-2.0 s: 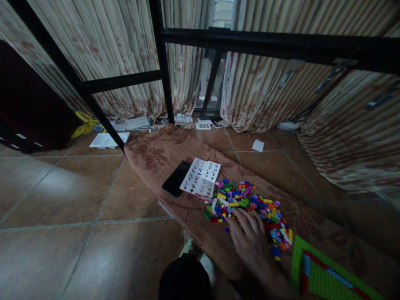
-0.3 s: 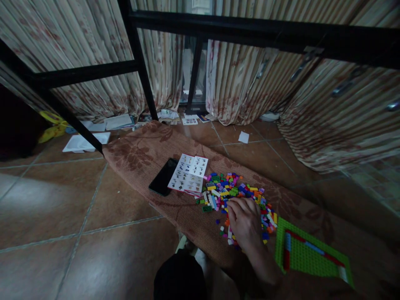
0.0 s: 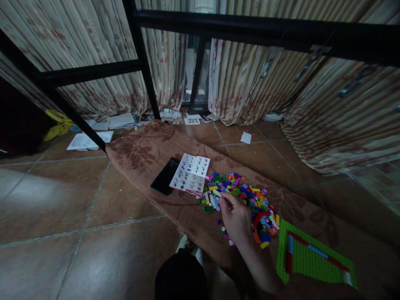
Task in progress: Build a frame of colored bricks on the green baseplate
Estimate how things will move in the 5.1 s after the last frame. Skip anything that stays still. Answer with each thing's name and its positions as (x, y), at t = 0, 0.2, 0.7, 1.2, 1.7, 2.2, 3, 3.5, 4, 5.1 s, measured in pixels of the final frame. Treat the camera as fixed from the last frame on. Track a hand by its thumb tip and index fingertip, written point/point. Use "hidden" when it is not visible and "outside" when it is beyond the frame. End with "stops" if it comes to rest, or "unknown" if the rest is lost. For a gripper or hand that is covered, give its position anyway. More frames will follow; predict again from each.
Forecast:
white instruction sheet with red border: (191, 173) (199, 177) (227, 191) (382, 244) (392, 254) outside outside outside outside outside
right hand: (223, 199)/(220, 196) (203, 187)/(209, 183) (278, 193)/(274, 177) outside outside outside outside outside outside outside

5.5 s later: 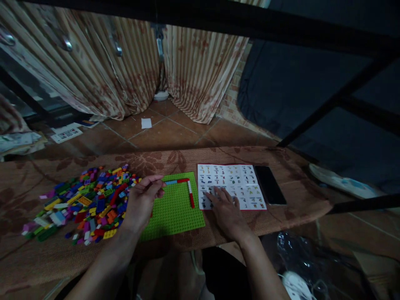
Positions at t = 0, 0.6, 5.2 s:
right hand: (219, 208)/(207, 195) (204, 205)/(200, 194) (162, 192)/(163, 188)

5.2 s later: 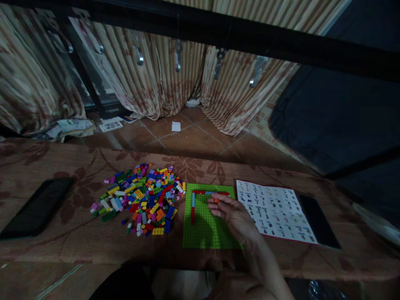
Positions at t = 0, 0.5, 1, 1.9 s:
small orange brick: (216, 201) (200, 213) (209, 209) (208, 213)
right hand: (217, 202)/(213, 197) (203, 207)/(199, 210) (208, 210)/(204, 207) (206, 215)/(204, 212)

